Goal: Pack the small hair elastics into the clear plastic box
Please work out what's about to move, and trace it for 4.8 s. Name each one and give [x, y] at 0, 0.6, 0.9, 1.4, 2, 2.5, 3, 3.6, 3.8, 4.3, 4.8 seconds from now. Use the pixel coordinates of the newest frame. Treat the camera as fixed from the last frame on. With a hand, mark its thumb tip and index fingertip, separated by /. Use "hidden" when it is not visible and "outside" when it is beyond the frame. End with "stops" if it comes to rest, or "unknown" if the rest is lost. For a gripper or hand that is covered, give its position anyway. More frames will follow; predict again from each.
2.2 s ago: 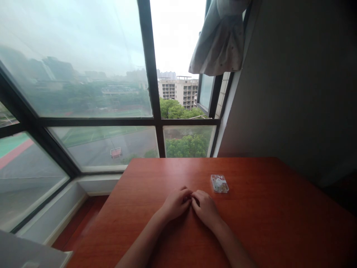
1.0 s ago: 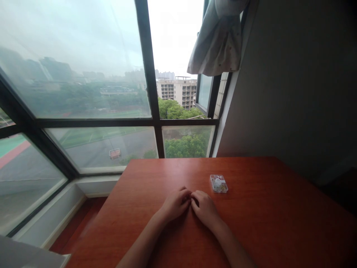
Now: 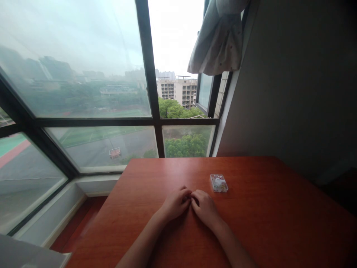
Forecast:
clear plastic box base: [219, 185] [219, 185] [219, 185] [219, 185] [212, 187] [193, 196] [178, 191] [157, 185] [155, 183] [151, 180] [163, 174]
clear plastic box lid: [219, 181] [219, 181] [219, 181] [219, 181] [212, 185] [195, 194] [200, 191] [197, 193] [198, 193] [200, 197] [196, 196]
bunch of small colorful hair elastics: [219, 184] [219, 184] [219, 184] [219, 184] [211, 187] [193, 196] [178, 193] [163, 191] [161, 194] stops
left hand: [188, 201]/[191, 201] [188, 201]/[191, 201] [188, 200]/[191, 201] [188, 201]/[192, 200] [189, 202]/[194, 196] [193, 208]/[194, 184] [180, 203]/[181, 179] [154, 196]/[165, 178] [153, 194]/[163, 176] [152, 189]/[157, 169] [163, 179]/[161, 166]
right hand: [194, 199]/[190, 201] [194, 199]/[190, 201] [194, 199]/[190, 201] [199, 194]/[194, 192] [208, 191]/[210, 179] [190, 201]/[192, 182] [199, 189]/[195, 180] [195, 193]/[192, 182] [196, 192]/[193, 182] [204, 186]/[197, 192] [202, 188]/[201, 187]

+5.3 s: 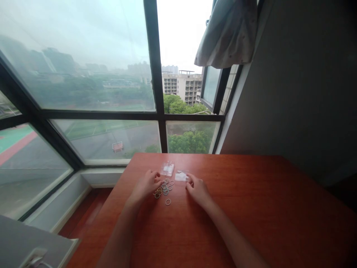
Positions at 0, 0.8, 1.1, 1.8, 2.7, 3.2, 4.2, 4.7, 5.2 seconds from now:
clear plastic box lid: [181, 176] [181, 171] [181, 171] [181, 171] [181, 171] [181, 171] [181, 171] [181, 171] [187, 172]
left hand: [162, 181]/[160, 179] [166, 186]/[167, 187] [163, 184]/[164, 186] [170, 183]/[172, 184] [194, 195]/[193, 198] [194, 195]/[193, 198] [193, 195]/[193, 198] [179, 181]/[182, 178] [180, 182]/[183, 175]
right hand: [189, 184]/[186, 174] [179, 190]/[173, 186] [170, 203]/[165, 202] [187, 187]/[183, 182] [197, 189]/[197, 197] [197, 190]/[197, 197] [197, 190]/[196, 197] [197, 189]/[196, 197] [199, 188]/[195, 184]

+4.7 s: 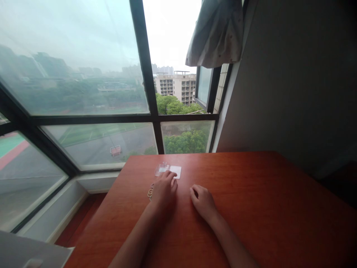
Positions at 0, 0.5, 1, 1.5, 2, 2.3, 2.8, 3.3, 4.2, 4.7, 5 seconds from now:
clear plastic box base: [162, 170] [169, 172] [184, 179] [182, 178] [182, 178] [182, 178] [182, 178] [182, 178] [180, 181] stops
clear plastic box lid: [175, 172] [182, 172] [196, 176] [195, 177] [195, 177] [195, 177] [195, 177] [195, 177] [193, 181] stops
bunch of small colorful hair elastics: [152, 191] [152, 191] [152, 191] [166, 190] [182, 196] [190, 200] [186, 203] [192, 196] [189, 199] stops
left hand: [175, 182]/[177, 179] [176, 183]/[178, 175] [180, 186]/[184, 175] [167, 191]/[170, 186] [190, 203]/[196, 202] [186, 196]/[191, 195] [176, 198]/[180, 199] [189, 203]/[192, 202] [178, 197]/[181, 188] [181, 204]/[185, 203] [182, 204]/[184, 206]
right hand: [192, 189]/[192, 197] [195, 188]/[191, 184] [196, 188]/[194, 182] [199, 187]/[196, 179] [198, 188]/[194, 181] [199, 187]/[195, 180] [195, 199]/[193, 197] [199, 189]/[195, 181] [198, 192]/[195, 190] [195, 198]/[193, 200] [197, 196]/[196, 199]

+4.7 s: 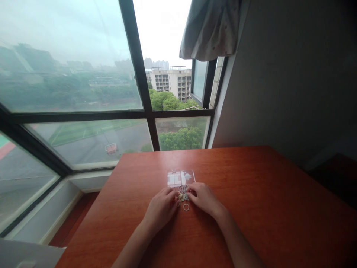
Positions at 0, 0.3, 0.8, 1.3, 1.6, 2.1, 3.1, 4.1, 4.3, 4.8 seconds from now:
left hand: [176, 200]/[180, 199] [177, 201]/[179, 202] [182, 205]/[188, 201] [182, 194]/[184, 195] [175, 188]/[176, 190] [169, 175]/[170, 174] [178, 184]/[179, 185] [168, 175]/[169, 176] [167, 176]/[168, 176] [171, 180]/[174, 179]
right hand: [190, 194]/[188, 196] [192, 191]/[191, 194] [194, 191]/[193, 194] [184, 190]/[183, 191] [190, 186]/[189, 189] [194, 190]/[193, 193] [190, 184]/[189, 186] [191, 190]/[189, 190] [193, 190]/[192, 191] [193, 190]/[192, 192]

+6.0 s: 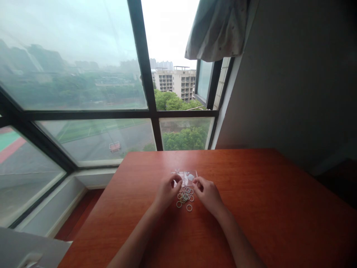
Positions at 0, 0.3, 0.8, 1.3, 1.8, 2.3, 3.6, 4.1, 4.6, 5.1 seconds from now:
pale small hair elastic: [189, 208] [189, 208] [189, 208] [189, 208] [189, 208] [189, 208] [189, 208] [189, 208] [189, 186] [172, 174]
left hand: [181, 182]/[181, 184] [171, 175]/[171, 177] [171, 176]/[172, 176] [186, 187]/[186, 189] [186, 187]/[186, 189] [171, 176]/[172, 177] [171, 174]/[171, 176] [172, 176]/[173, 176] [187, 187]/[187, 190] [171, 174]/[171, 175]
right hand: [194, 185]/[193, 187] [194, 195]/[195, 197] [195, 195]/[195, 198] [193, 187]/[193, 190] [192, 187]/[191, 189] [192, 192]/[192, 193] [191, 198]/[191, 200] [191, 205]/[191, 206] [192, 186]/[192, 188] [193, 186]/[193, 188]

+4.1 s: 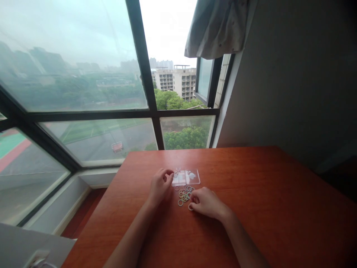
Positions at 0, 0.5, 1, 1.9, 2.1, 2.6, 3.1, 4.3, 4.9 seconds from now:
pale small hair elastic: [191, 206] [190, 185] [174, 173] hidden hidden hidden hidden hidden hidden
left hand: [173, 175]/[174, 175] [188, 186]/[188, 188] [172, 173]/[172, 174] [177, 181]/[178, 182] [179, 187]/[181, 189] [181, 195]/[184, 196] [180, 190]/[182, 193] [178, 181]/[181, 180] [187, 185]/[188, 188]
right hand: [193, 203]/[192, 205] [193, 185]/[194, 187] [194, 185]/[194, 187] [195, 192]/[195, 194] [195, 192]/[194, 194] [191, 191]/[191, 194] [194, 192]/[194, 192] [195, 194]/[195, 196] [192, 185]/[192, 187]

